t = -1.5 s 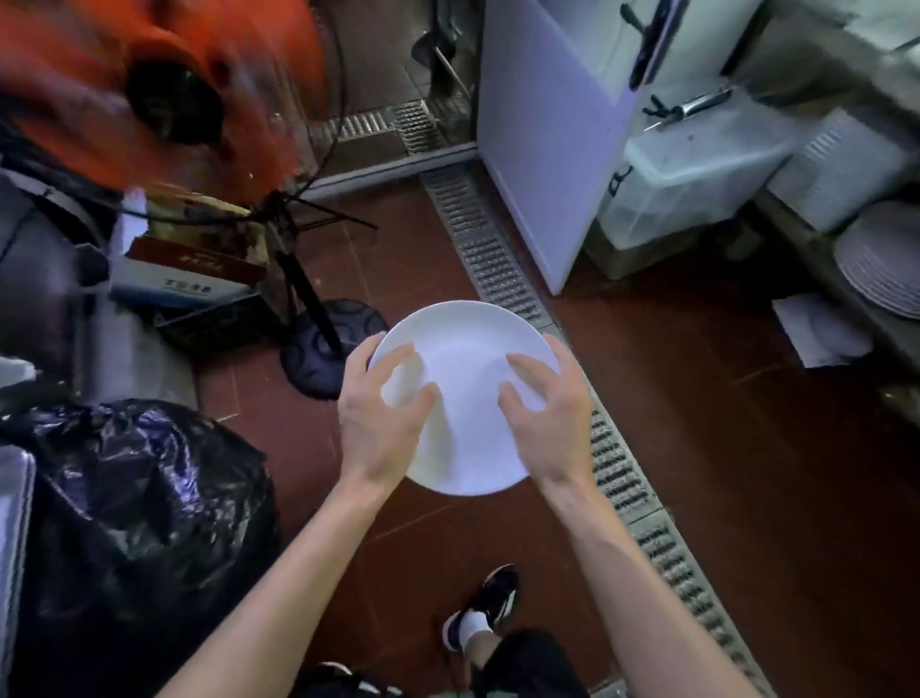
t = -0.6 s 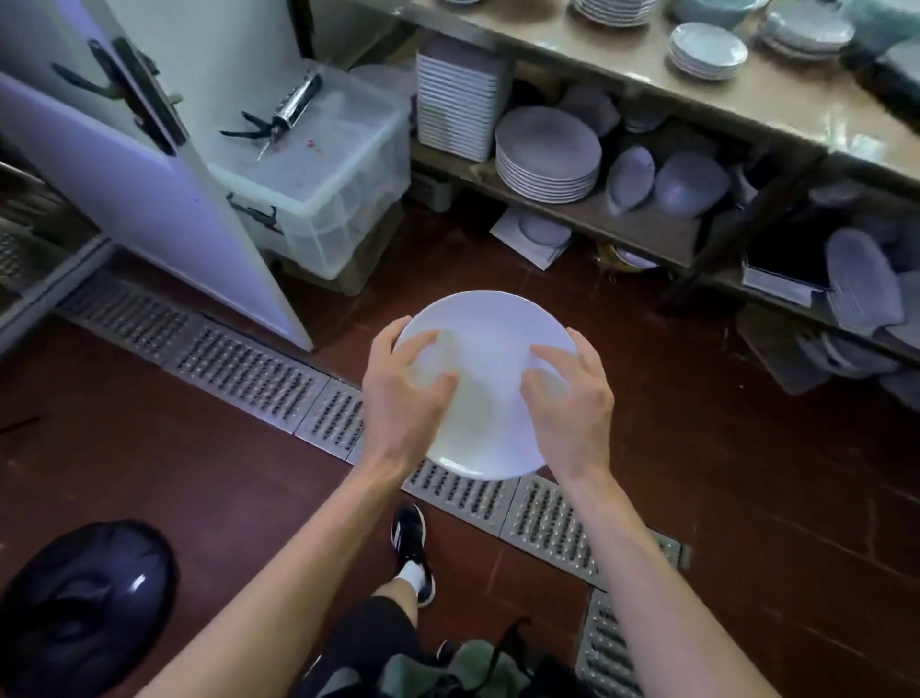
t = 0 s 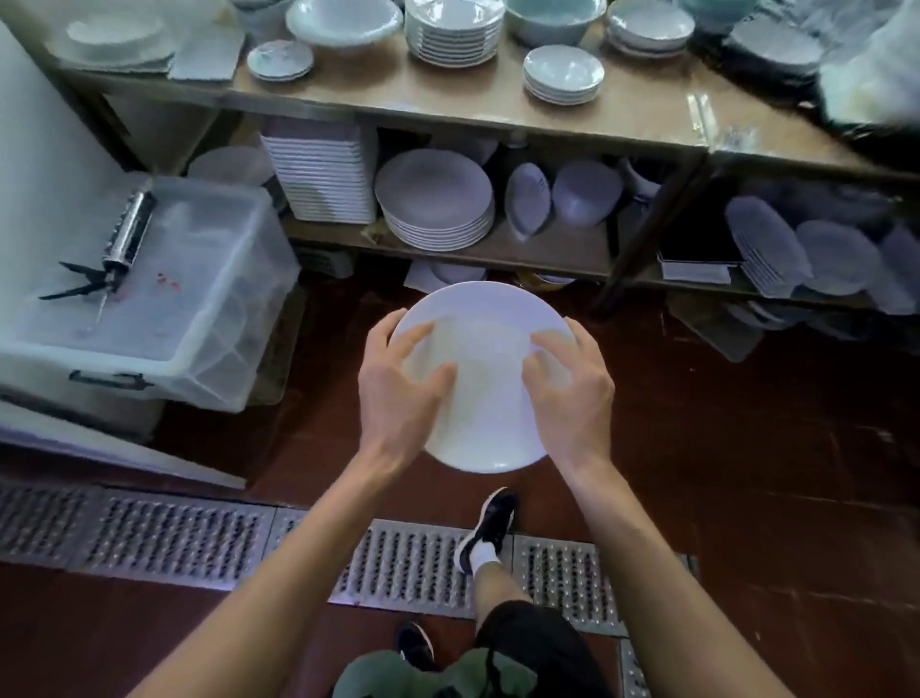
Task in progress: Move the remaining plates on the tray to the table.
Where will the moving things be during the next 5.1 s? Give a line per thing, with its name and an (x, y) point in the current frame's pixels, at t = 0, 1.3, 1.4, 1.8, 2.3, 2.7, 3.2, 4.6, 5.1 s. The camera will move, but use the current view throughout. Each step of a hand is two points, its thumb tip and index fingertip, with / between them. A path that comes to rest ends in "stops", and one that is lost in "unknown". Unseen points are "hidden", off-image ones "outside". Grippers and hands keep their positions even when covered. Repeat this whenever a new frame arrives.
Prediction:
small stack of white plates: (483, 376) (557, 84) (561, 77) (577, 56) (568, 68) (567, 77) (565, 78) stops
left hand: (450, 366)/(436, 328) (538, 58)/(532, 36) (544, 49)/(539, 29) (567, 28)/(561, 11) (554, 43)/(549, 28) (552, 52)/(548, 37) (550, 50)/(547, 38) (638, 63)/(649, 63) (751, 174)/(767, 182)
right hand: (533, 362)/(527, 339) (589, 55)/(593, 39) (592, 48)/(596, 32) (606, 34)/(610, 20) (593, 47)/(596, 39) (590, 58)/(594, 51) (589, 59)/(593, 53) (657, 95)/(665, 97) (747, 229)/(762, 236)

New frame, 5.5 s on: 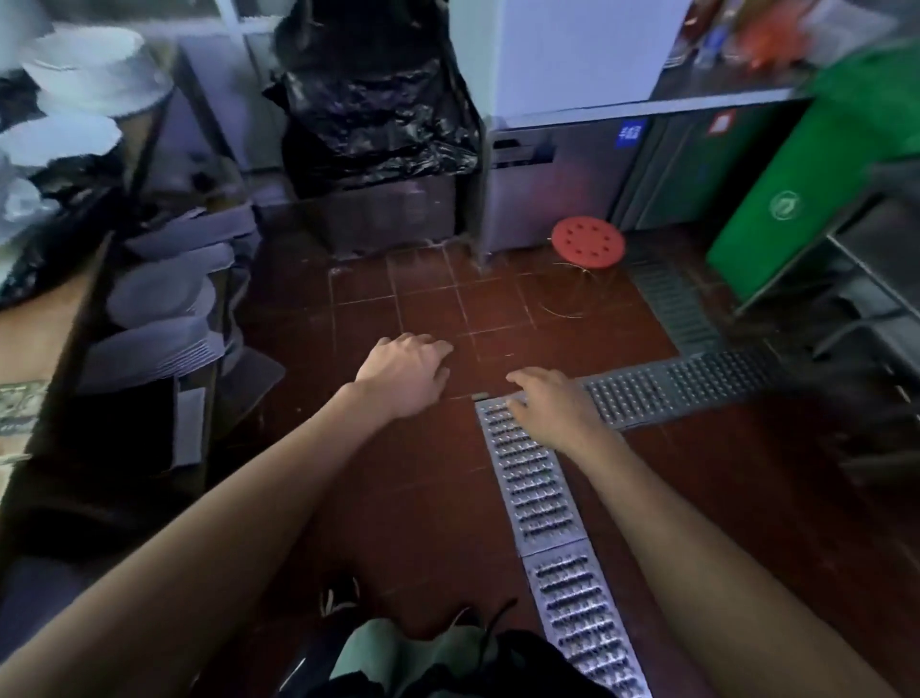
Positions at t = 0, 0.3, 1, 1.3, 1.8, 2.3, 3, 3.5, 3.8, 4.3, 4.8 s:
left hand: (446, 367)/(450, 345) (597, 364)/(602, 348) (808, 332)/(820, 326) (894, 346)/(902, 343) outside outside outside outside outside outside outside
right hand: (510, 396)/(509, 373) (661, 411)/(657, 392) (856, 383)/(859, 375) outside outside outside outside outside outside outside outside

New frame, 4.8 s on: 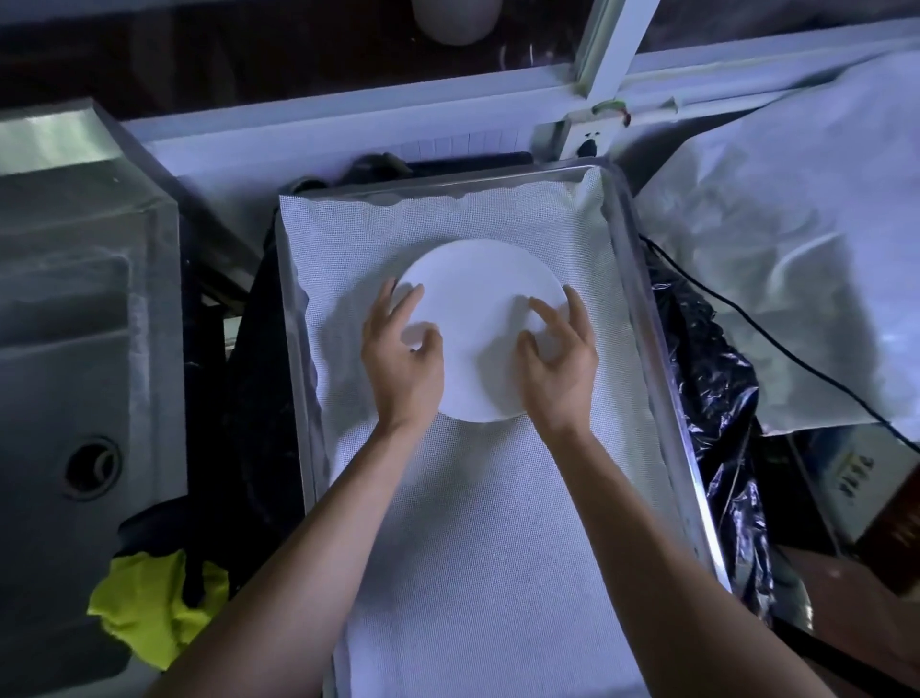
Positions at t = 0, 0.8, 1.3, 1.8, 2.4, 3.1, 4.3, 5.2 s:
small stack of white plates: (480, 331) (731, 549) outside outside hidden hidden hidden hidden
left hand: (425, 331)/(421, 290) (691, 514)/(696, 475) outside outside unknown
right hand: (527, 336)/(528, 300) (770, 593)/(796, 564) outside outside unknown

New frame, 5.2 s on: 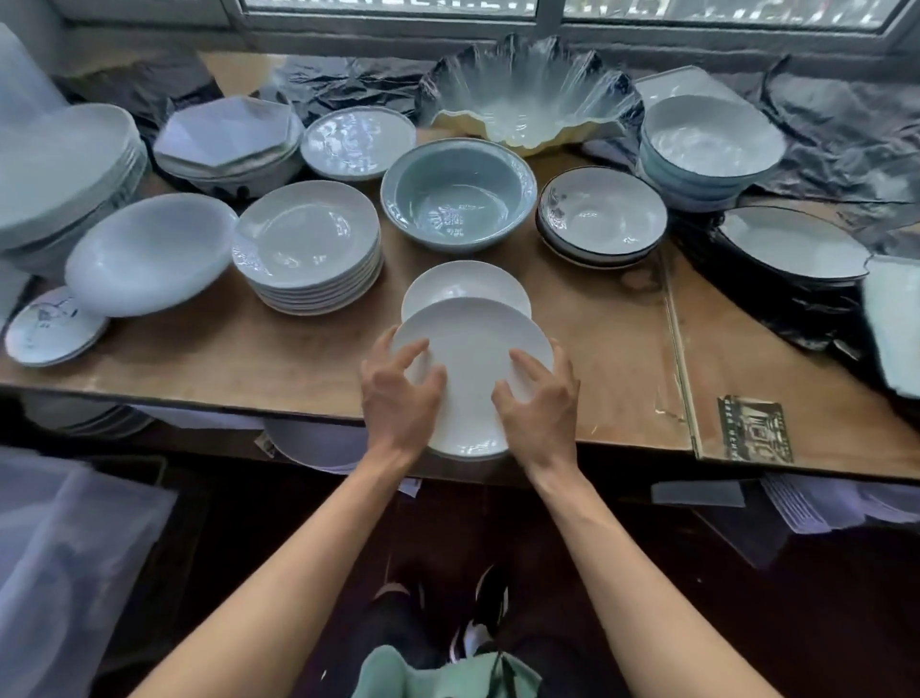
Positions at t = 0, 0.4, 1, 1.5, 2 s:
small stack of white plates: (471, 377) (464, 326) (467, 308) stops
left hand: (438, 369)/(430, 343) (435, 320)/(431, 298) (440, 304)/(440, 290) stops
right hand: (501, 385)/(509, 354) (491, 333)/(500, 311) (492, 316)/(502, 297) stops

